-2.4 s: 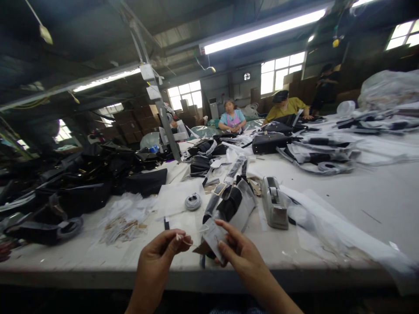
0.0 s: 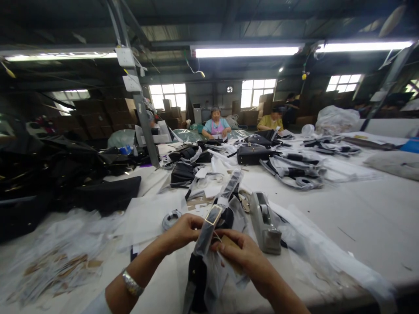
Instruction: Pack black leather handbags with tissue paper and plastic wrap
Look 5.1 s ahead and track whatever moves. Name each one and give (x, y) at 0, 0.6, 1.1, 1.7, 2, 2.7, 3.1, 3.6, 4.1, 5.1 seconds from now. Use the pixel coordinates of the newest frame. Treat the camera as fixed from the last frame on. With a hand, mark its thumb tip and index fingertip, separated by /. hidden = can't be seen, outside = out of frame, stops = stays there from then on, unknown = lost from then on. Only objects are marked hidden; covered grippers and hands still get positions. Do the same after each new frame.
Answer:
brown hang tag with string: (228, 243) (240, 254) (227, 243) (223, 235) (224, 237) (230, 240) (218, 233) (208, 221) (208, 228) (163, 267)
left hand: (214, 239)/(215, 238) (181, 224)/(181, 234) (203, 240)/(207, 228) (207, 231)/(210, 232) (191, 223)/(193, 232) (181, 231)/(183, 226) (200, 233)/(201, 217) (202, 232)/(202, 217) (206, 238)/(222, 231) (148, 261)/(138, 250)
right hand: (217, 245)/(211, 236) (230, 256)/(230, 246) (222, 245)/(219, 240) (218, 241)/(214, 233) (223, 241)/(221, 240) (236, 243)/(238, 237) (221, 235)/(219, 223) (212, 228)/(209, 196) (210, 235)/(199, 198) (214, 231)/(200, 226)

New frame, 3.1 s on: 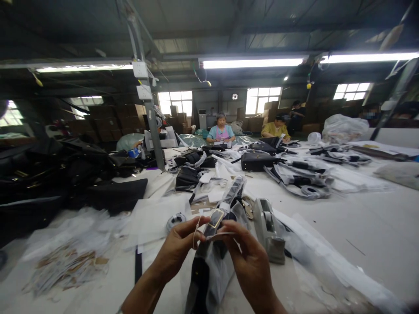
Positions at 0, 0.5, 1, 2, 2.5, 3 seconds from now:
brown hang tag with string: (221, 235) (212, 222) (213, 229) (169, 264) hidden hidden
left hand: (204, 234)/(206, 220) (207, 232)/(207, 218) (211, 238)/(225, 232) (156, 257)/(146, 247) unknown
right hand: (224, 237)/(222, 226) (216, 229)/(214, 199) (214, 236)/(205, 200) (217, 233)/(204, 228) (211, 236)/(200, 230) (236, 225)/(230, 216)

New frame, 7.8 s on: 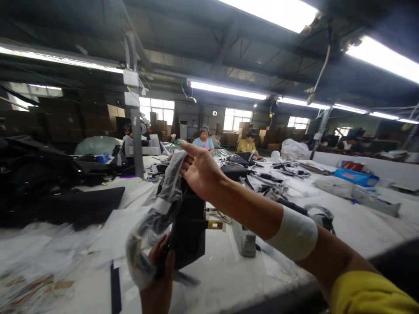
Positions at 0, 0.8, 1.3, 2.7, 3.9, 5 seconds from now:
black handbag with gold clasp: (183, 227) (195, 270) (196, 271) (197, 266) (194, 280) hidden
left hand: (171, 247)/(164, 236) (167, 249)/(161, 243) (196, 253)/(198, 243) (179, 302)/(195, 282) unknown

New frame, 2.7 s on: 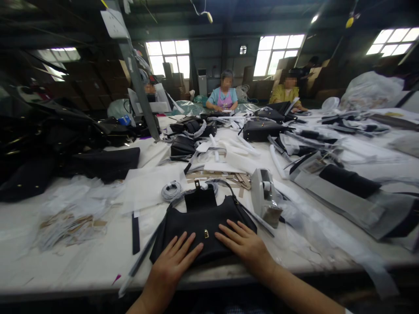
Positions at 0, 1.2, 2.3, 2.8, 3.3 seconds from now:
black handbag with gold clasp: (204, 230) (200, 243) hidden hidden (189, 249)
white tissue sheet: (152, 186) (152, 186) (152, 186) (150, 164) (186, 233)
right hand: (231, 242)/(215, 234) (213, 244)/(204, 233) (194, 164)/(194, 159) (178, 145)/(182, 145) (200, 235)/(193, 247)

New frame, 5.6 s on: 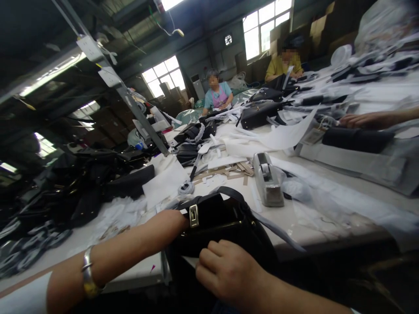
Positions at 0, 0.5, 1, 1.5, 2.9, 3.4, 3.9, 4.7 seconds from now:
black handbag with gold clasp: (219, 244) (220, 241) (217, 253) (214, 254) (215, 255) (215, 256) (216, 248) (211, 217)
right hand: (201, 270)/(203, 276) (200, 263)/(202, 268) (208, 242)/(199, 238) (197, 237)/(197, 231) (208, 232)/(205, 235) (207, 231)/(203, 232) (204, 220)/(196, 214) (205, 198)/(204, 198)

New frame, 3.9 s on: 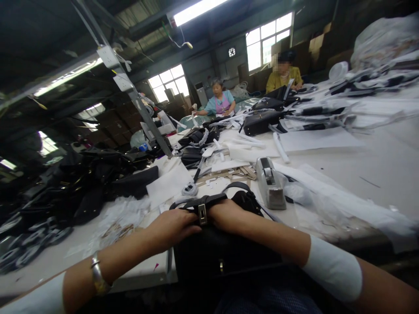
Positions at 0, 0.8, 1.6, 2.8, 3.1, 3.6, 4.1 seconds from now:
black handbag with gold clasp: (221, 244) (215, 216) (214, 214) (216, 221) (215, 224) (213, 228) (211, 232)
white tissue sheet: (321, 141) (321, 141) (321, 141) (321, 141) (321, 141) (314, 138) (229, 193)
left hand: (196, 227)/(196, 225) (200, 235)/(216, 223) (203, 240)/(215, 232) unknown
right hand: (209, 217)/(202, 212) (209, 198)/(208, 198) (241, 229)/(223, 222) (230, 244)/(222, 232) (254, 185)/(251, 184) (294, 145)/(295, 141) (207, 211)/(192, 201)

